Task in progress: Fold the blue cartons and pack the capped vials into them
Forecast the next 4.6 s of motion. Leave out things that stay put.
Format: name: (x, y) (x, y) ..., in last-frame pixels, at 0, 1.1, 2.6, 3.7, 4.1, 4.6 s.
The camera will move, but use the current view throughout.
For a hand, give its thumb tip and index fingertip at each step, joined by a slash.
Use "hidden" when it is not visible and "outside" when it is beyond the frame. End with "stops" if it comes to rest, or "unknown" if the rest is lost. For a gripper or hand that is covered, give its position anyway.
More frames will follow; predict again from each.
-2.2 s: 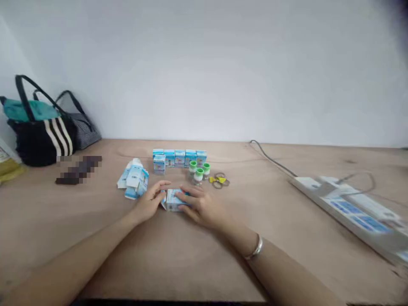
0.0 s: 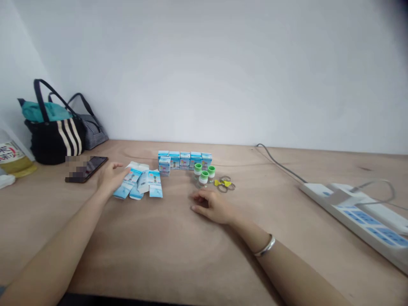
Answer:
blue and white carton: (164, 167) (180, 196) (184, 203) (177, 205) stops
pink-capped vial: hidden hidden hidden (192, 204) (220, 187) (211, 178)
right hand: (193, 207)/(191, 199) (191, 217)/(189, 191) (189, 193)/(190, 190) (194, 209)/(196, 207) (216, 181)/(221, 182) (212, 180)/(220, 178)

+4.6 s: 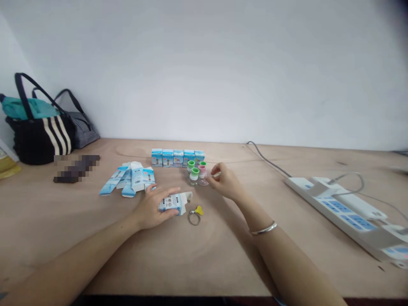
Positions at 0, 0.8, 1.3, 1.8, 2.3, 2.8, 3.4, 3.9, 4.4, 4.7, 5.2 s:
blue and white carton: (172, 203) (172, 203) (177, 202) (176, 200) (179, 200) (175, 201) (177, 211) (131, 172) (131, 179) stops
blue and white carton: (157, 156) (157, 156) (157, 156) (157, 156) (157, 156) (157, 156) (157, 156) (157, 156) (157, 156) (156, 154) (180, 193)
metal clamp ring with yellow key: (195, 216) (210, 202) (215, 181) stops
left hand: (176, 210)/(180, 189) (173, 209)/(177, 186) (174, 207)/(181, 193) (174, 206)/(175, 185) (163, 193)/(170, 185) (169, 208)/(179, 203) (170, 202)/(176, 201) (125, 168)/(126, 162) (151, 160)/(154, 150) (155, 154)/(157, 145) (177, 196)/(174, 176)
right hand: (205, 176)/(212, 175) (219, 203)/(219, 202) (220, 173)/(225, 173) (177, 212)/(181, 198) (185, 208)/(187, 198) (185, 212)/(175, 206) (187, 203)/(189, 202) (183, 205)/(180, 192) (182, 209)/(180, 203) (182, 209)/(179, 204) (183, 197)/(187, 171)

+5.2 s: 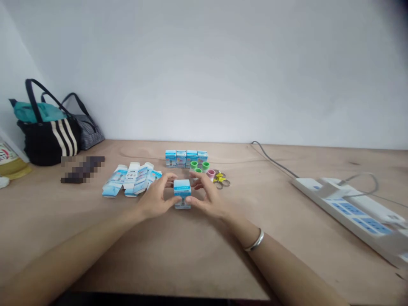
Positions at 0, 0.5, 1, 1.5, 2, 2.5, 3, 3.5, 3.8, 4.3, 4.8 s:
blue and white carton: (182, 194) (181, 198) (179, 201) (172, 203) (173, 205) (173, 206) (172, 203) (174, 202) (184, 202) (179, 202) (182, 201)
green-capped vial: hidden hidden hidden hidden (201, 187) (186, 172) stops
metal clamp ring with yellow key: hidden hidden hidden hidden (195, 204) (195, 204) (194, 204) (219, 179) stops
left hand: (180, 197)/(177, 177) (178, 205)/(175, 182) (178, 208)/(177, 183) (179, 207)/(180, 190) (180, 212)/(182, 197) (180, 216)/(184, 199) (176, 209)/(180, 190) (175, 210)/(181, 190) (175, 212)/(188, 203) (168, 195)/(175, 186) (171, 206)/(182, 195)
right hand: (186, 197)/(190, 172) (188, 178)/(186, 177) (183, 197)/(180, 195) (183, 206)/(182, 210) (204, 181)/(207, 183) (187, 170)/(188, 170) (200, 212)/(203, 214) (221, 177)/(223, 180) (221, 165)/(224, 168) (182, 212)/(187, 203) (189, 208)/(186, 202)

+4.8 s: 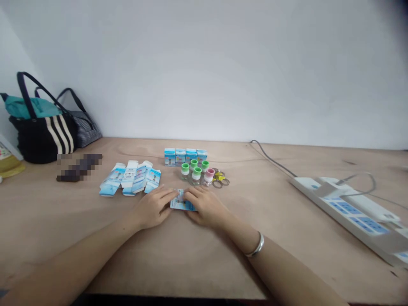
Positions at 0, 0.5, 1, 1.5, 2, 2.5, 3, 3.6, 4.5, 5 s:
blue and white carton: (181, 201) (181, 204) (151, 167) (128, 178) stops
blue and white carton: (170, 156) (170, 156) (170, 156) (170, 156) (169, 157) (175, 184) (181, 201) (180, 201) (176, 204) (177, 203)
left hand: (169, 206)/(181, 194) (171, 195)/(178, 188) (140, 169)/(141, 164) (129, 165)/(119, 163) (168, 158)/(169, 149) (172, 188)/(174, 169) (177, 206)/(172, 178) (179, 211)/(179, 182) (180, 206)/(182, 195) (179, 208)/(182, 198)
right hand: (187, 208)/(185, 202) (190, 194)/(192, 195) (187, 194)/(189, 186) (183, 202)/(184, 200) (184, 208)/(185, 205) (184, 200)/(187, 175) (183, 190)/(183, 190) (181, 199)/(183, 196) (187, 206)/(191, 211) (210, 179)/(213, 182)

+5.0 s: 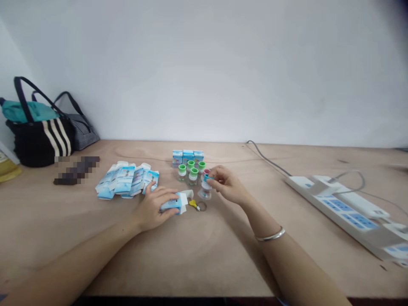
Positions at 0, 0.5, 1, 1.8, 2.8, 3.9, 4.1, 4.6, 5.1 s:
blue and white carton: (174, 203) (173, 207) (173, 203) (183, 200) (180, 206) (141, 159) (125, 159) (123, 173) (123, 173)
blue-capped vial: (205, 187) (183, 179) stops
metal clamp ring with yellow key: (199, 206) (199, 206) (206, 195) (215, 179) (215, 179) (215, 179) (215, 179) (215, 179) hidden
left hand: (177, 209)/(180, 199) (177, 213)/(182, 202) (172, 209)/(179, 194) (171, 212)/(176, 186) (170, 210)/(181, 197) (129, 166)/(128, 157) (116, 164)/(114, 155) (138, 164)/(134, 158) (188, 156)/(188, 151)
right hand: (206, 179)/(210, 182) (190, 178)/(188, 175) unknown

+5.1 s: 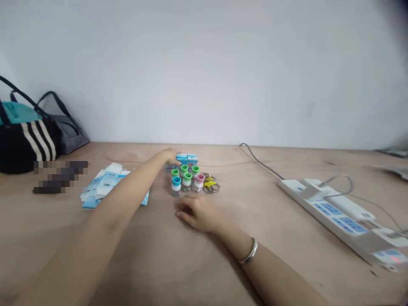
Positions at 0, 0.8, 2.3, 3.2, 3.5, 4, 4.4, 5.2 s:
blue and white carton: (170, 162) (149, 165) stops
blue and white carton: (193, 160) (192, 159) (163, 211) (162, 203) (158, 211) (160, 217) stops
pink-capped vial: hidden hidden hidden (169, 201) (173, 204) (182, 210) (195, 193) (192, 190)
metal clamp ring with yellow key: hidden hidden hidden hidden hidden (174, 226) (174, 226) (208, 210)
left hand: (181, 160)/(181, 155) (190, 162)/(197, 154) (164, 213)/(154, 186) (161, 213)/(161, 188) (163, 219)/(165, 193) (167, 224)/(171, 208) (166, 226)/(171, 206) (159, 225)/(166, 206)
right hand: (179, 213)/(179, 209) (178, 214)/(177, 209) (163, 203)/(163, 195) (175, 203)/(169, 199) (172, 214)/(172, 214) (186, 213)/(190, 214) (197, 187)/(200, 190) (207, 219)/(206, 212)

